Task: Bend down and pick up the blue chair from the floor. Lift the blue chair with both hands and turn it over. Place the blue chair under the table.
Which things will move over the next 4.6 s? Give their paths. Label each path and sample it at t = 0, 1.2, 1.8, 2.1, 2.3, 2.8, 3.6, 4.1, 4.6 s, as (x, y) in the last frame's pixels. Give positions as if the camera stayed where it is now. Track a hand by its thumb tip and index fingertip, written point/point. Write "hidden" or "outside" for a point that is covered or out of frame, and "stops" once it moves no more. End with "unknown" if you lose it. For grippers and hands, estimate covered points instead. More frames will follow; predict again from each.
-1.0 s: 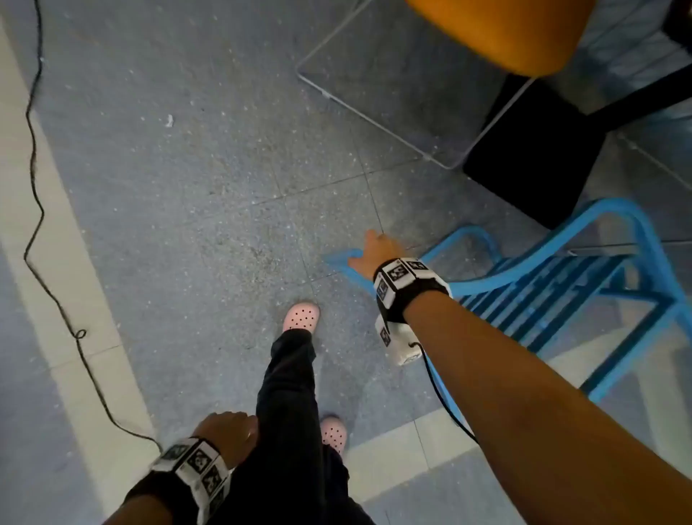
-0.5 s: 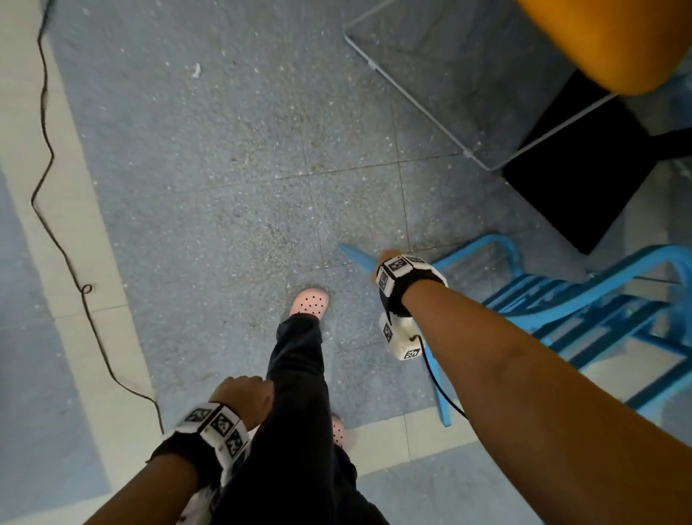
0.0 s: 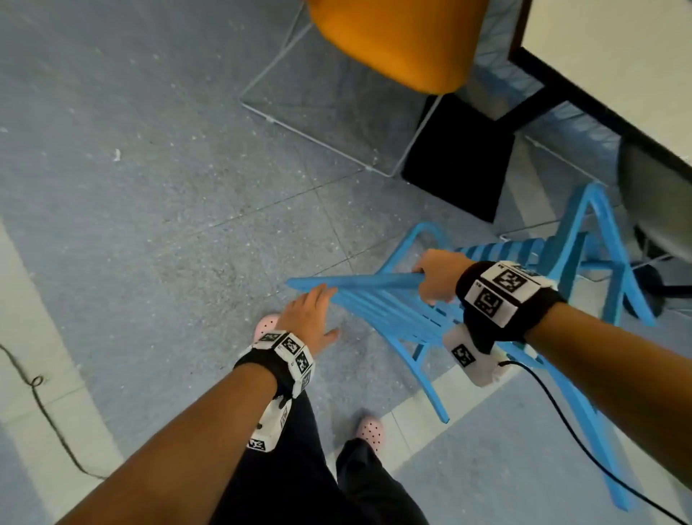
blue slatted chair: (497, 290) outside outside outside outside outside outside outside (676, 399)
left hand: (340, 327)/(332, 285) outside outside outside outside outside outside outside (579, 422)/(600, 405)
right hand: (420, 289)/(419, 290) outside outside outside outside outside outside outside (687, 450)/(682, 443)

